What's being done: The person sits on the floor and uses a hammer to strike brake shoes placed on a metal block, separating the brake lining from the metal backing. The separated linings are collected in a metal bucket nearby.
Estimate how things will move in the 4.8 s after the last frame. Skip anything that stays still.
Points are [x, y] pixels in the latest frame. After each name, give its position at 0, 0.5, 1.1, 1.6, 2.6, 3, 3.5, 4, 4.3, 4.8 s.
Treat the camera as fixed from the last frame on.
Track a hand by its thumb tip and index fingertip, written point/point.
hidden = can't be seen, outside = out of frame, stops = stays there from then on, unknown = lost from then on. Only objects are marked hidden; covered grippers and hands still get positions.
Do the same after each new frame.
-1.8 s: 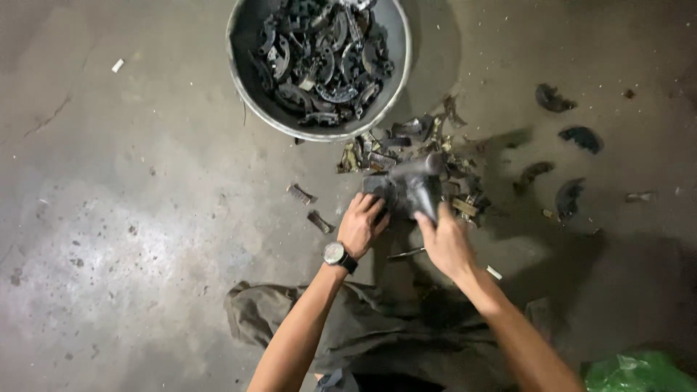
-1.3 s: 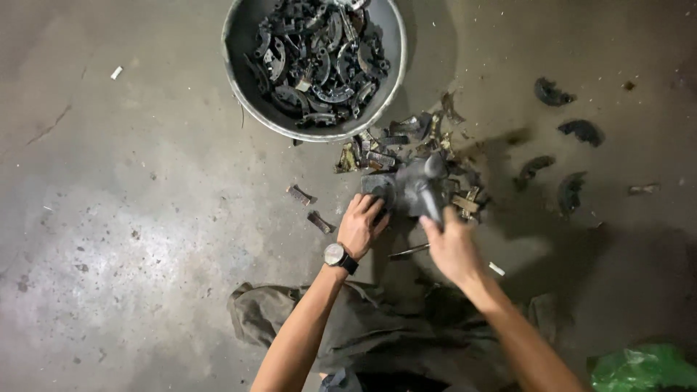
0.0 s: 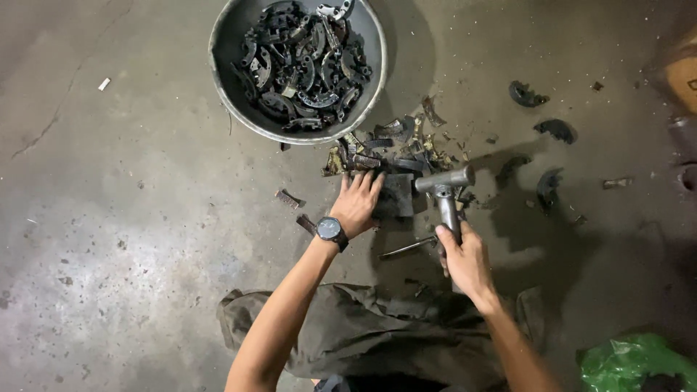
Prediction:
metal hammer: [446, 201] [423, 196] [450, 175] [474, 182] [418, 189] [442, 183] [457, 173] [457, 175] [407, 209] [398, 196]
curved brake shoe with ribbed lining: [378, 196] [369, 197] [376, 198] [373, 205] [377, 208] [376, 209] [370, 205] [371, 204] [369, 203] [368, 208]
left hand: [376, 224]/[380, 173] [361, 209]/[353, 202] [370, 206]/[360, 202] [368, 209]/[356, 205] [370, 213]/[358, 210] [371, 211]/[358, 210] [369, 212]/[355, 211] [368, 211]/[352, 213] [367, 211]/[351, 212] [363, 214]/[350, 211]
right hand: [440, 229]/[444, 240] [424, 230]/[434, 237] [439, 217]/[451, 223] [446, 225]/[453, 225] [407, 215]/[427, 194] [438, 222]/[447, 225] [447, 214]/[456, 216] [448, 218]/[457, 217] [417, 229]/[421, 225] [409, 227]/[420, 226]

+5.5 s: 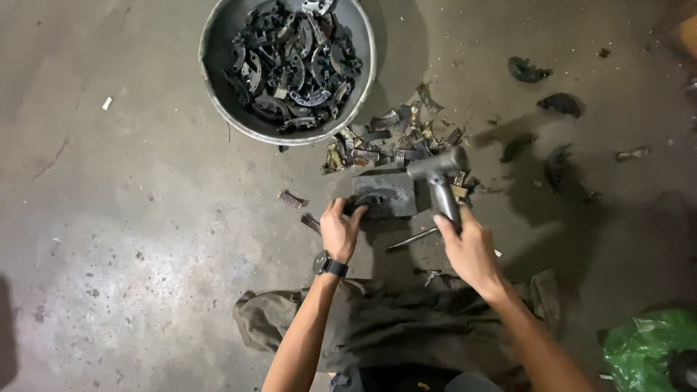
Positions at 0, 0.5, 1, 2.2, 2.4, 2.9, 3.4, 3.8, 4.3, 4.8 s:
metal hammer: [441, 187] [437, 209] [431, 201] [445, 198] [405, 203] [442, 207] [447, 214] [469, 188] [461, 206] [436, 207]
curved brake shoe with ribbed lining: [369, 199] [363, 220] [377, 209] [367, 205] [365, 208] [379, 207] [369, 203] [370, 206] [380, 217] [375, 214]
left hand: [363, 207]/[348, 206] [350, 214]/[343, 213] [383, 222]/[377, 207] [378, 220]/[372, 207] [379, 223]/[371, 208] [364, 203]/[366, 218] [368, 209]/[356, 207] [369, 210]/[354, 211] [367, 217]/[354, 197] [358, 215]/[359, 201]
right hand: [438, 218]/[445, 223] [431, 227]/[433, 237] [430, 230]/[436, 237] [428, 218]/[435, 217] [415, 223]/[423, 221] [434, 234]/[444, 246] [433, 235]/[443, 222] [446, 221]/[454, 212] [460, 237]/[467, 242] [434, 231]/[436, 239]

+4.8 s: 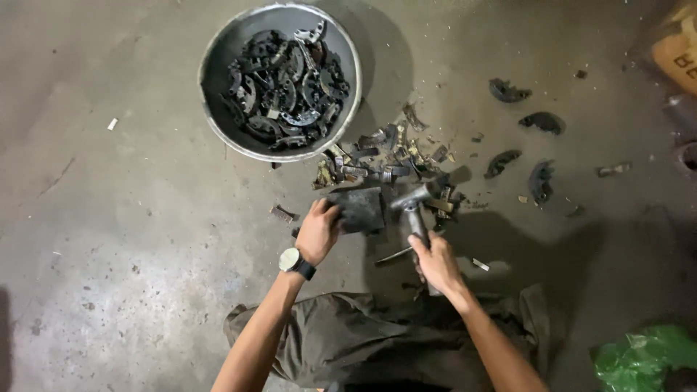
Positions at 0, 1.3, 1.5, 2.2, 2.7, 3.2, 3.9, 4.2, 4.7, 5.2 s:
metal hammer: [415, 217] [415, 221] [434, 212] [469, 228] [477, 233] [471, 240] [441, 223] [471, 227] [455, 234] [443, 229]
curved brake shoe with ribbed lining: [337, 211] [410, 200] [410, 200] [410, 200] [410, 200] [410, 200] [410, 200] [410, 200] [404, 211] [402, 221]
thin steel chisel: [393, 256] [361, 176] [386, 184] [413, 206] [419, 211] [421, 217] [409, 233] [405, 239] [404, 258] [404, 258]
left hand: [340, 223]/[340, 210] [369, 193]/[362, 181] [389, 191]/[387, 188] [399, 214]/[410, 207] [395, 216]/[417, 203] [398, 220]/[425, 213] [391, 225]/[408, 220] [403, 241]/[398, 235] [381, 213]/[393, 201] [388, 214]/[391, 211]
right hand: [413, 239]/[416, 247] [411, 243]/[415, 253] [428, 240]/[432, 247] [453, 247]/[457, 240] [469, 249]/[469, 231] [464, 254]/[463, 254] [441, 243]/[445, 221] [465, 240]/[476, 217] [465, 256]/[461, 224] [462, 236]/[452, 229]

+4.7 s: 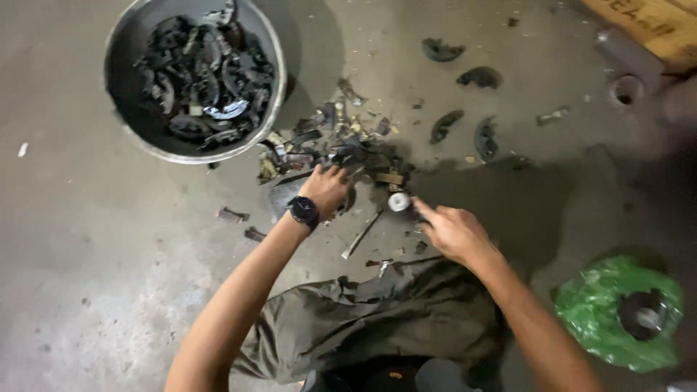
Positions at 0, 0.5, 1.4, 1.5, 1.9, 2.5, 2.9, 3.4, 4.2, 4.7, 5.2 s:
metal hammer: [411, 208] [399, 205] [404, 207] [405, 210] [407, 211] [434, 223] [461, 203] stops
curved brake shoe with ribbed lining: [347, 196] [353, 205] [312, 216] [302, 215] [232, 98] stops
dark curved brake shoe: [444, 124] [444, 124] [444, 124] [444, 124] [444, 124] [444, 124] [444, 124] [436, 122] outside hidden hidden
dark curved brake shoe: [441, 51] [441, 51] [441, 51] [441, 51] [441, 51] [441, 51] [441, 51] [441, 51] [441, 51] [441, 51] [377, 102]
left hand: [336, 198]/[347, 184] [344, 198]/[347, 195] [307, 231]/[295, 215] [295, 229]/[281, 215] [226, 142]/[160, 110] [307, 239]/[301, 190] [353, 204]/[340, 163] [425, 129]/[420, 122] [183, 16]/outside [410, 63]/[420, 47] [374, 133]/[365, 114]
right hand: [422, 228]/[415, 197] [417, 209]/[407, 203] [415, 221]/[410, 204] [418, 225]/[412, 207] [418, 228]/[410, 207] [431, 238]/[437, 220] [456, 220]/[465, 208] [445, 216]/[454, 219] [451, 218]/[468, 212] [453, 214]/[464, 211] [454, 221]/[470, 218]

